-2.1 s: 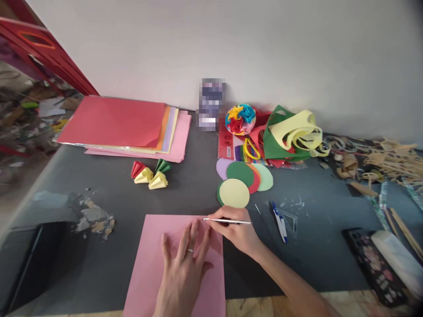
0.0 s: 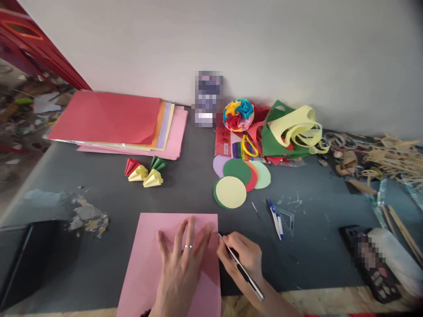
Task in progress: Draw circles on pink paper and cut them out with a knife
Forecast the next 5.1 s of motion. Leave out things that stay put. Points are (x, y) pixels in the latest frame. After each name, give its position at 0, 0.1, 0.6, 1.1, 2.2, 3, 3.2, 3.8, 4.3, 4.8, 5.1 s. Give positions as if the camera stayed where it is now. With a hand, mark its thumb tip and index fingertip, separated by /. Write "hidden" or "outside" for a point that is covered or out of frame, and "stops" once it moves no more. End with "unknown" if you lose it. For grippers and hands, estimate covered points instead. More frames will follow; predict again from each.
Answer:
silver craft knife: (241, 266) (240, 268) (235, 282) (229, 286) (230, 249) (224, 275) (244, 286) (219, 211) (220, 217) (217, 220) (220, 222)
pink paper sheet: (172, 267) (172, 267) (172, 267) (172, 267) (174, 275) (216, 262) (216, 273) (223, 266) stops
left hand: (192, 254)/(210, 229) (192, 255)/(212, 229) (196, 252)/(209, 228) (197, 254)/(210, 229) (192, 257)/(201, 234) (193, 267)/(189, 237) (192, 262)/(194, 238) (198, 262)/(200, 239) (193, 261)/(198, 239) (188, 258)/(198, 235) (187, 258)/(197, 234)
right hand: (223, 242)/(230, 258) (223, 243)/(229, 259) (224, 251)/(225, 266) (222, 258)/(225, 274) (211, 224)/(209, 215) (225, 255)/(211, 235) (222, 255)/(212, 234) (197, 218)/(200, 221) (201, 217)/(199, 220) (199, 219)/(197, 223) (200, 221)/(198, 226)

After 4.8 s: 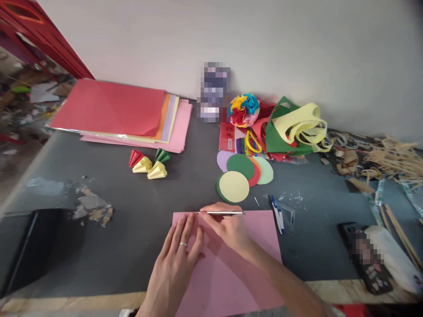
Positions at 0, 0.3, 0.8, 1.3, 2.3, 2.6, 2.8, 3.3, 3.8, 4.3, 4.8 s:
silver craft knife: (221, 212) (224, 214) (229, 221) (234, 229) (239, 246) (240, 252) (238, 257) (238, 266) (230, 275) (222, 278) (249, 267)
left hand: (191, 249)/(202, 227) (190, 249)/(201, 226) (187, 247)/(199, 221) (183, 250)/(202, 221) (189, 251)/(206, 224) (191, 250)/(205, 223) (193, 250)/(206, 224) (195, 249)/(210, 224) (195, 248)/(209, 223) (202, 247)/(211, 223) (189, 253)/(208, 232)
right hand: (204, 211)/(201, 215) (204, 213)/(202, 218) (208, 215)/(206, 220) (214, 220)/(216, 230) (220, 228)/(223, 243) (220, 231)/(225, 246) (219, 232)/(227, 247) (221, 236)/(227, 252) (220, 243)/(220, 257) (219, 251)/(217, 265) (233, 231)/(228, 219)

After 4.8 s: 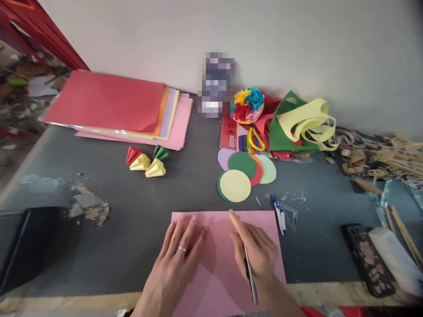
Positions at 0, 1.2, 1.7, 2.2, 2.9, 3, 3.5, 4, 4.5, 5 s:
silver craft knife: (250, 271) (231, 277) (214, 248) (233, 242) (225, 237) (224, 239) (225, 242) (227, 248) (229, 252) (235, 267)
pink paper sheet: (223, 259) (231, 257) (217, 237) (206, 217) stops
left hand: (188, 253)/(207, 232) (192, 269)/(200, 242) (192, 271)/(198, 249) (192, 260)/(196, 238) (183, 262)/(195, 238) (184, 262)/(195, 238) (180, 264)/(194, 239) (181, 261)/(193, 237) (181, 265)/(197, 239) (184, 267)/(199, 240)
right hand: (234, 233)/(228, 221) (238, 258)/(222, 243) (206, 232)/(198, 217) (209, 241)/(209, 235) (203, 233)/(200, 234) (203, 233)/(200, 234) (205, 234)/(201, 236) (210, 235)/(202, 244) (209, 238)/(209, 245) (214, 249)/(212, 254)

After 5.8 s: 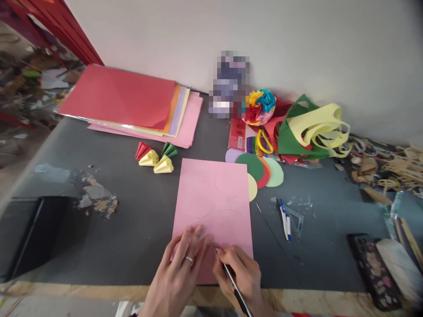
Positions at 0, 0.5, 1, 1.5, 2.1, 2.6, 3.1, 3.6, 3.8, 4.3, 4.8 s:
silver craft knife: (234, 284) (229, 288) (232, 291) (235, 223) (246, 258) (246, 257) (266, 300) (267, 237) (286, 221) (246, 238) (246, 241)
pink paper sheet: (213, 217) (213, 217) (213, 217) (212, 220) (209, 227) (194, 217) (181, 226) (170, 234) stops
left hand: (195, 263)/(209, 240) (200, 263)/(210, 240) (197, 265)/(208, 242) (196, 275)/(211, 250) (198, 274)/(210, 249) (190, 288)/(208, 258) unknown
right hand: (220, 257)/(219, 266) (221, 262)/(218, 276) (223, 265)/(220, 274) (226, 215)/(233, 204) (239, 234)/(244, 246) (236, 241)/(239, 253) (228, 278)/(213, 243) (242, 229)/(238, 220) (258, 216)/(254, 209) (223, 232)/(222, 236) (222, 234)/(219, 237)

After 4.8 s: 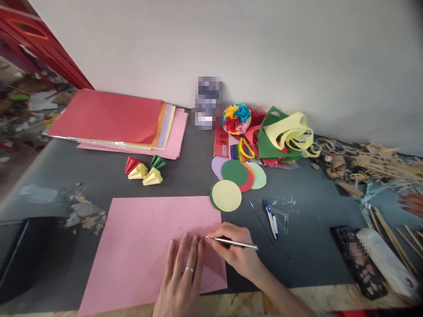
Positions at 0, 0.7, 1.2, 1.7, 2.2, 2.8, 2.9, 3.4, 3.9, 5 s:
silver craft knife: (232, 242) (235, 250) (242, 259) (247, 269) (245, 283) (235, 292) (234, 297) (239, 304) (238, 283) (257, 224)
pink paper sheet: (159, 247) (159, 247) (159, 247) (159, 247) (159, 247) (159, 247) (159, 247) (159, 247) (159, 251) (173, 265)
pink paper circle: hidden hidden hidden hidden hidden hidden hidden hidden (204, 255) (234, 202)
left hand: (189, 273)/(204, 246) (189, 272)/(203, 245) (191, 271)/(208, 246) (192, 270)/(209, 247) (195, 272)/(213, 246) (206, 268)/(217, 246) (209, 268)/(218, 246) (205, 270)/(207, 244) (202, 262)/(204, 239) (200, 278)/(211, 258)
right hand: (210, 238)/(208, 241) (219, 240)/(210, 244) (223, 246)/(219, 249) (225, 255)/(222, 255) (225, 262)/(221, 262) (226, 270)/(224, 280) (225, 273)/(226, 288) (232, 281)/(226, 278) (230, 266)/(221, 251) (249, 206)/(252, 206)

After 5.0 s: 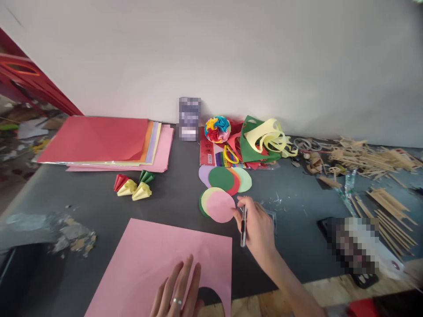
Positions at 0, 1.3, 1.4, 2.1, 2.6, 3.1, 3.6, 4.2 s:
silver craft knife: (243, 225) (219, 231) (218, 233) (219, 224) (218, 229) (223, 233) (229, 241) (235, 251)
pink paper sheet: (165, 277) (177, 279) stops
left hand: (193, 288)/(201, 265) (204, 275)/(207, 253) (204, 274)/(207, 254) (194, 279)/(207, 250) (195, 281)/(208, 249) (195, 274)/(208, 249) (197, 272)/(204, 243) (199, 268)/(205, 241)
right hand: (234, 209)/(237, 209) (197, 231)/(196, 227) (197, 233)/(196, 225) (202, 229)/(202, 233) (202, 232)/(201, 236) (206, 234)/(207, 239) (211, 237)/(211, 242) (216, 243)/(220, 250)

